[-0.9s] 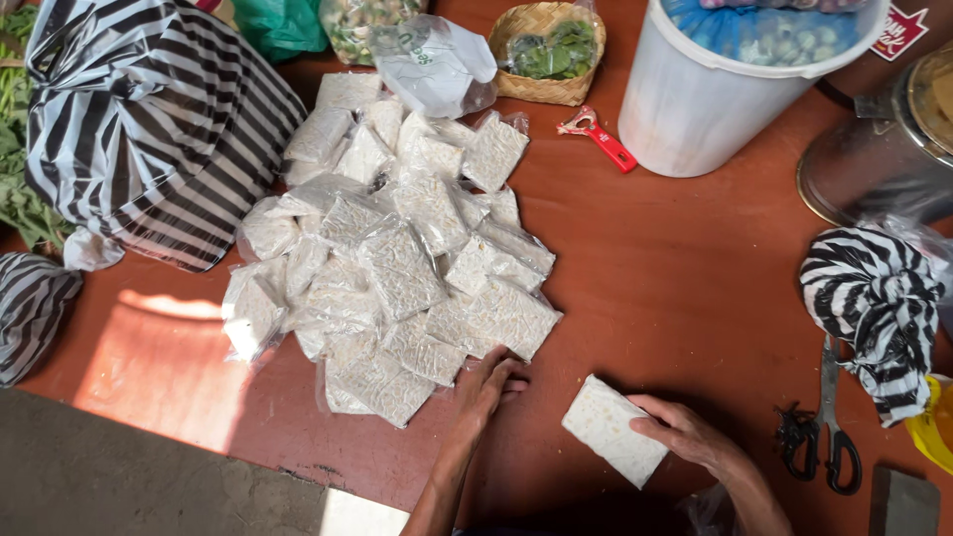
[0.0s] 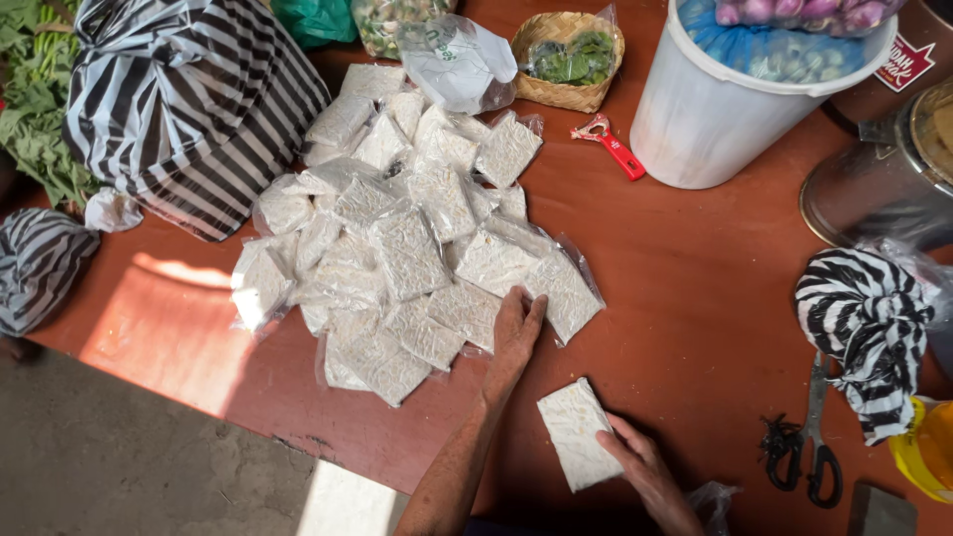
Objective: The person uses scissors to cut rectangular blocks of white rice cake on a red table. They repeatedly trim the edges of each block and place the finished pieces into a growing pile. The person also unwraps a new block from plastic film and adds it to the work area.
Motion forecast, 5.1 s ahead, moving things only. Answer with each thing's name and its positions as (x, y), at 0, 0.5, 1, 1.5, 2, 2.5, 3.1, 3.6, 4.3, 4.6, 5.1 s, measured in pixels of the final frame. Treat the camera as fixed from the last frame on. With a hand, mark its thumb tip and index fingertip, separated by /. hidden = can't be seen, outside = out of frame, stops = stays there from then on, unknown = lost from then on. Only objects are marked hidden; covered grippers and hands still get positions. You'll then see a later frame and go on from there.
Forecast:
bare white rice cake block: (579, 435) (604, 489) (552, 480) (384, 399) (184, 275) stops
white rice cake block: (563, 295) (503, 376) (483, 441) (340, 448) (348, 375) (471, 453) (549, 428) (560, 396) (541, 406) (511, 415) (478, 404)
clear plastic wrapper: (569, 292) (510, 372) (491, 440) (346, 443) (347, 377) (475, 458) (556, 432) (565, 397) (543, 408) (523, 406) (642, 445)
left hand: (544, 297)/(531, 303) (472, 374)/(478, 358) (465, 399)/(484, 399) (333, 440)/(359, 415) (343, 352)/(353, 336) (467, 428)/(490, 401) (540, 408)/(555, 389) (542, 391)/(549, 377) (522, 381)/(535, 359) (509, 400)/(505, 376) (447, 394)/(432, 377)
right hand: (602, 433)/(595, 419) (631, 480)/(615, 455) (556, 455)/(550, 434) (452, 384)/(452, 363) (397, 372)/(425, 323) (527, 393)/(520, 397) (600, 427)/(584, 425) (605, 414)/(591, 416) (543, 387)/(547, 384) (551, 385)/(553, 383) (690, 425)/(697, 414)

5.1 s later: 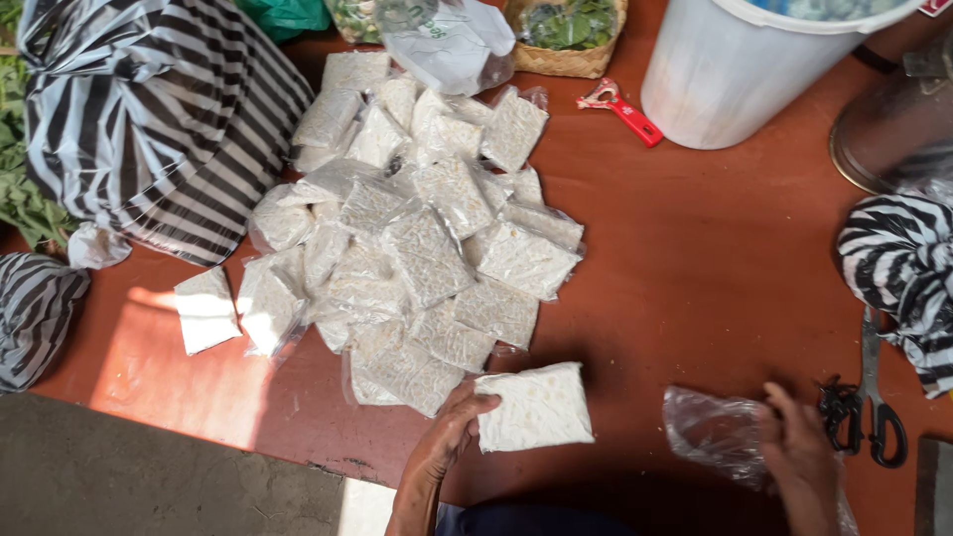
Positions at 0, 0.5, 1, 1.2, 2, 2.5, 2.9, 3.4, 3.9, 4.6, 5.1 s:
white rice cake block: (533, 406) (467, 421) (80, 310) outside hidden hidden hidden hidden hidden hidden hidden
clear plastic wrapper: (718, 432) (621, 490) stops
plastic-wrapped white rice cake block: (496, 313) (496, 313) (466, 296) (446, 328) (422, 383) (423, 428) (406, 461) (398, 461) (392, 472) (495, 415) (507, 414)
left hand: (500, 401)/(475, 380) (447, 415)/(437, 390) (259, 320)/(256, 289) (439, 367)/(444, 331) (435, 360)/(450, 340) (455, 394)/(469, 381) (453, 404)/(468, 406) (423, 394)/(448, 395) (394, 443)/(416, 430) (480, 417)/(490, 383) (508, 415)/(511, 379)
right hand: (768, 405)/(769, 391) (593, 386)/(604, 357) (520, 328)/(522, 280) (505, 360)/(515, 313) (500, 329)/(495, 327) (499, 375)/(490, 365) (477, 392)/(479, 394) (459, 410)/(461, 407) (477, 406)/(481, 407) (566, 407)/(568, 406) (564, 420)/(562, 422)

